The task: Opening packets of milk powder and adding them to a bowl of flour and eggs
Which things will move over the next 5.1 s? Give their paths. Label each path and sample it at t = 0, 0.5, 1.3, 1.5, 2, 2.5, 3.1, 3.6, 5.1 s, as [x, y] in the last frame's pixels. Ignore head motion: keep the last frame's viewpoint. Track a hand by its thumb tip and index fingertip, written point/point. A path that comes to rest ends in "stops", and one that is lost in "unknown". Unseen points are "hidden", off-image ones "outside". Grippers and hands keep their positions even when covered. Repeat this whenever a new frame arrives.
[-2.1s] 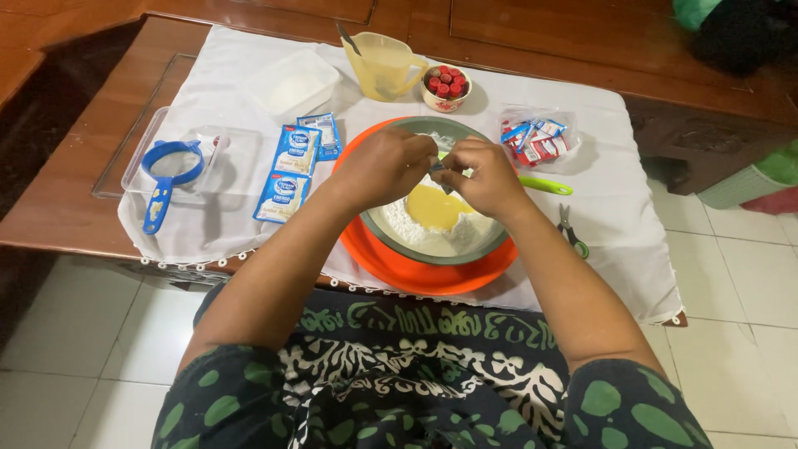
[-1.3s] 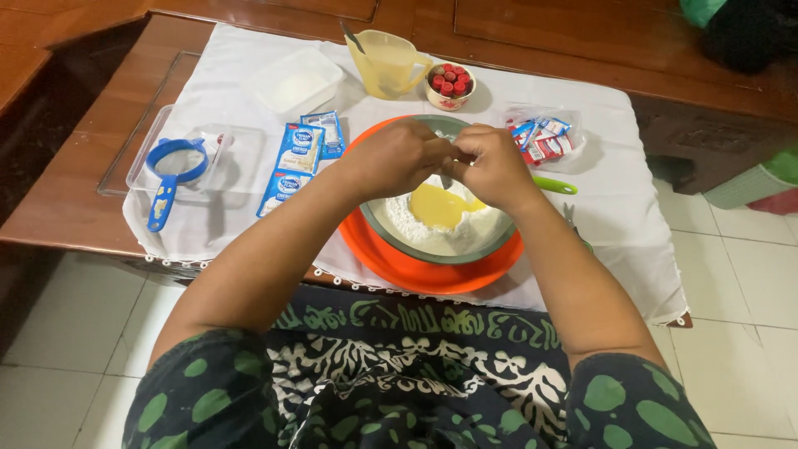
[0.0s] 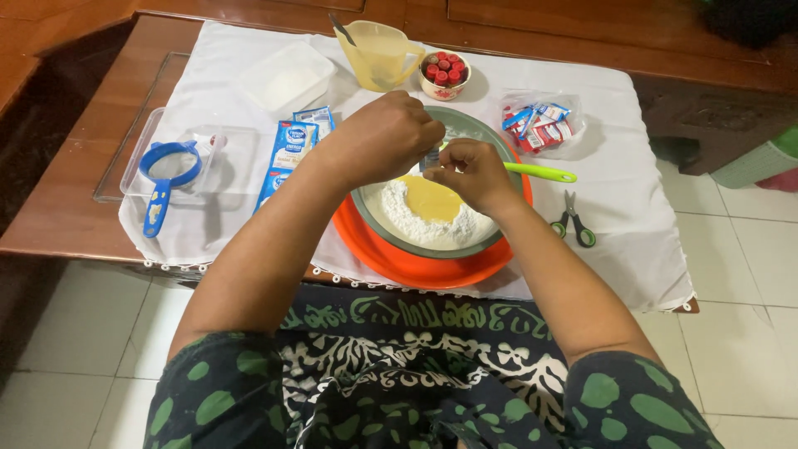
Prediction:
small folded blue milk sachet: [431, 155] [458, 128] [456, 131] [455, 132] [457, 134] [455, 132] [450, 166] [445, 166] [459, 128]
left hand: [429, 140]/[424, 146] [439, 148]/[442, 145] [438, 145]/[440, 148] [438, 150]/[439, 152] [441, 151]/[439, 156] [443, 152]/[442, 141] [449, 153]/[451, 148] [445, 151]/[442, 154] [446, 146]/[439, 150]
right hand: [430, 174]/[442, 173] [436, 156]/[456, 165] [436, 151]/[455, 160] [440, 155]/[456, 162] [445, 157]/[459, 163] [450, 147]/[465, 147] [445, 157]/[457, 158] [439, 159]/[451, 160] [444, 153]/[462, 158]

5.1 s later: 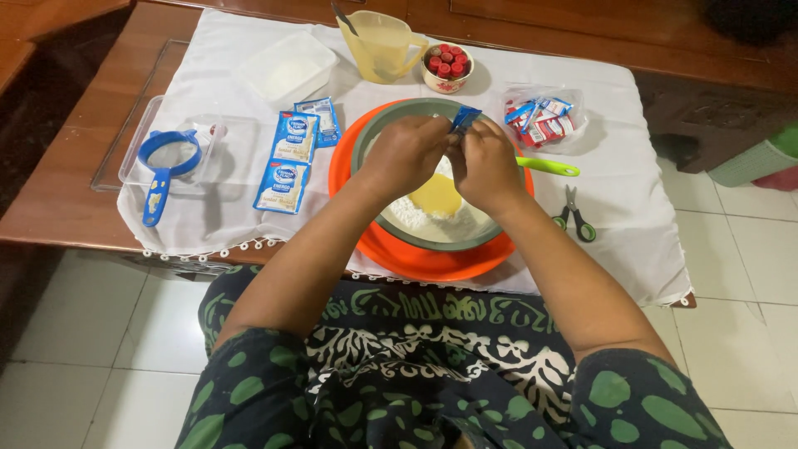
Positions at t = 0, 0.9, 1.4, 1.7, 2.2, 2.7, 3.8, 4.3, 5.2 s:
small folded blue milk sachet: [463, 121] [465, 129] [469, 130] [471, 129] [474, 129] [463, 140] [552, 100] [542, 97] [542, 97]
left hand: [449, 139]/[442, 143] [454, 144]/[447, 147] [456, 144]/[449, 147] [453, 145]/[449, 147] [457, 145]/[450, 149] [449, 155]/[448, 153] [407, 190]/[410, 180] [410, 193]/[413, 183] [309, 171]/[271, 155]
right hand: [447, 146]/[465, 151] [450, 147]/[471, 160] [454, 145]/[472, 158] [456, 145]/[471, 157] [457, 146]/[471, 156] [459, 154]/[469, 119] [566, 117]/[575, 112] [579, 112]/[578, 110] [476, 180]/[481, 175]

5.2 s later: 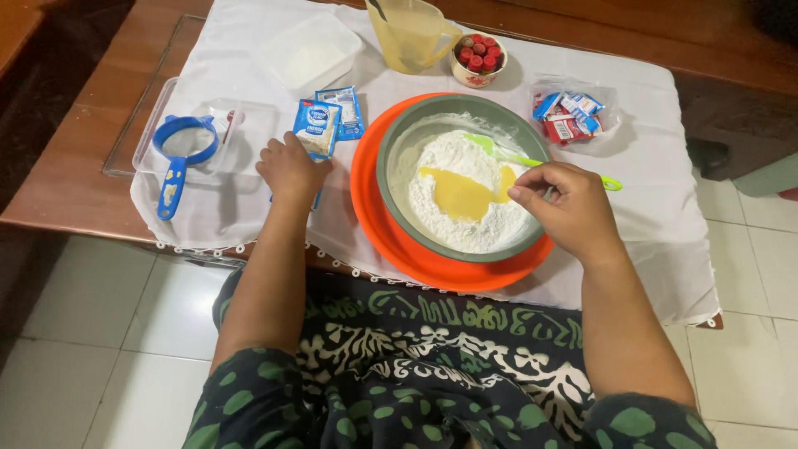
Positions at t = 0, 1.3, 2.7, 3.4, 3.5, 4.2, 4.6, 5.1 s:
joined pair of blue Frisian Flag milk sachets: [309, 148] [468, 159] [484, 176] [483, 180] [485, 186] [491, 167] [496, 179] [480, 172]
left hand: [329, 166]/[291, 148] [456, 147]/[448, 138] [480, 142]/[468, 152] [477, 153]/[480, 153] [482, 151]/[473, 160] [488, 147]/[490, 143] [483, 151]/[487, 152] [469, 146]/[470, 148]
right hand: [514, 193]/[519, 187] [480, 145]/[477, 145] [511, 144]/[505, 145] [514, 155]/[523, 161] [509, 156]/[512, 157] [522, 149]/[526, 150] [529, 150]/[533, 156] [598, 235]/[620, 231]

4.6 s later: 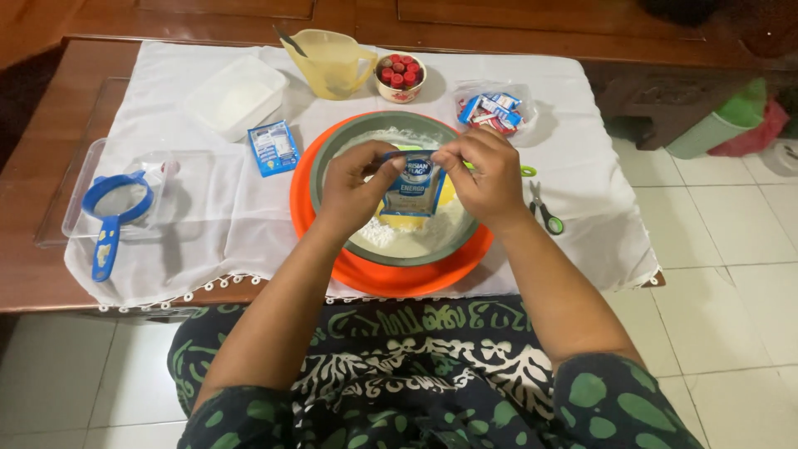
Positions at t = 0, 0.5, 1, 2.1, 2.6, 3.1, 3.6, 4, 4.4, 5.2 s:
joined pair of blue Frisian Flag milk sachets: [413, 183] [401, 180] [401, 185] [389, 164] [389, 165] [393, 166] [410, 171] [408, 172] [420, 192] [393, 180]
scissors with black and green handles: [540, 207] [540, 207] [555, 210] [456, 143] [453, 175] [456, 174] [449, 174] [449, 171] [435, 177] [509, 113]
left hand: [399, 160]/[402, 160] [387, 157]/[388, 159] [387, 163]/[387, 164] [372, 144]/[379, 144] [373, 143]/[380, 142] [380, 144]/[387, 144] [394, 149]/[400, 147] [397, 150]/[403, 151] [410, 161]/[411, 165] [383, 154]/[386, 162]
right hand: [434, 152]/[443, 157] [536, 219]/[556, 212] [551, 221]/[559, 221] [447, 177]/[448, 135] [463, 215]/[458, 170] [468, 213]/[466, 179] [460, 214]/[468, 182] [464, 209]/[457, 167] [442, 219]/[417, 135] [492, 123]/[498, 89]

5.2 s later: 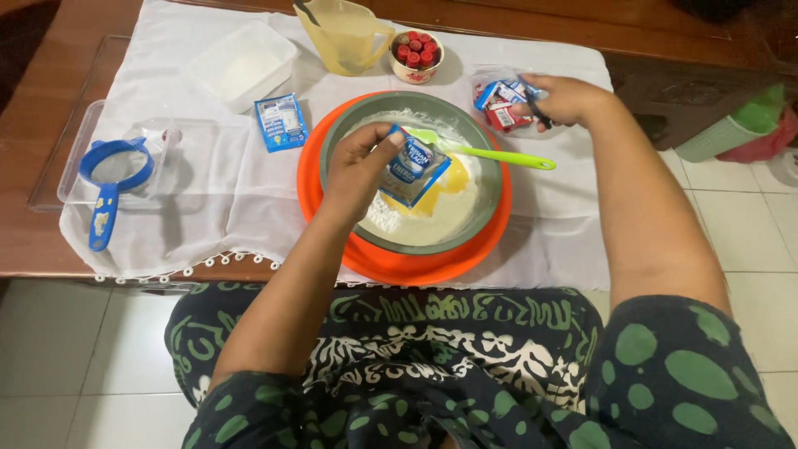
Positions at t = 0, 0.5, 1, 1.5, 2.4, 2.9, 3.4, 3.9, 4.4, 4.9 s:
joined pair of blue Frisian Flag milk sachets: [409, 166] [404, 165] [396, 165] [401, 166] [408, 165] [409, 161] [419, 141] [419, 159] stops
scissors with black and green handles: [532, 102] [519, 98] [567, 173] [539, 201] [525, 233] [525, 233] [525, 233] [525, 233] hidden hidden
left hand: [400, 137]/[403, 146] [391, 134]/[395, 143] [382, 134]/[386, 137] [387, 137]/[391, 136] [396, 137]/[395, 145] [400, 131]/[398, 143] [391, 115]/[380, 122] [408, 136]/[404, 137] [409, 136]/[409, 127] [415, 142]/[419, 136]
right hand: [512, 112]/[519, 76] [521, 114]/[528, 76] [549, 185]/[573, 173] [552, 206]/[555, 195] [408, 204]/[409, 204] [421, 215]/[421, 189] [448, 136]/[438, 128] [432, 135]/[421, 131] [430, 136]/[432, 139] [420, 142]/[425, 145]

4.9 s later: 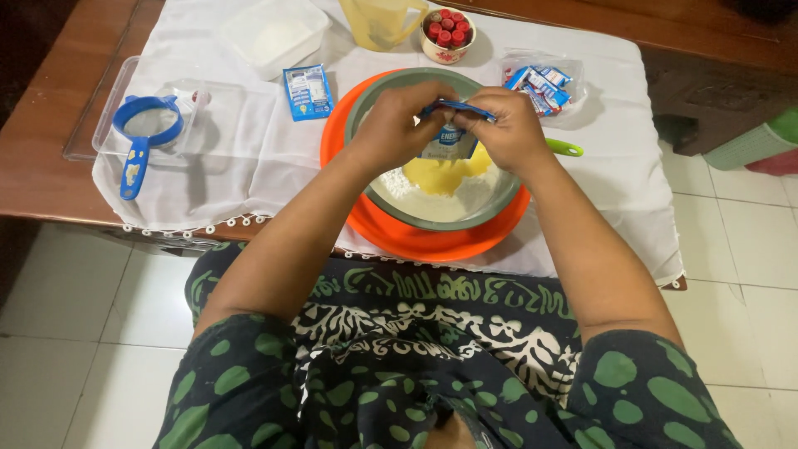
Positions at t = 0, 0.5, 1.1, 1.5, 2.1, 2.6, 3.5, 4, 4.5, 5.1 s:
joined pair of blue Frisian Flag milk sachets: [453, 130] [457, 125] [460, 122] [459, 125] [462, 129] [465, 129] [469, 130] [470, 133] [466, 131] [469, 122]
left hand: [446, 116]/[451, 109] [443, 116]/[452, 110] [438, 118]/[449, 114] [437, 120]/[448, 116] [438, 125]/[455, 115] [440, 127]/[458, 119] [426, 125]/[447, 123] [429, 129]/[449, 131] [447, 132]/[461, 112] [446, 115]/[451, 115]
right hand: [451, 116]/[455, 120] [456, 117]/[466, 127] [454, 123]/[462, 124] [448, 128]/[457, 126] [453, 128]/[461, 134] [459, 131]/[463, 129] [479, 133]/[468, 128] [470, 131]/[473, 137] [486, 130]/[474, 129] [461, 123]/[465, 114]

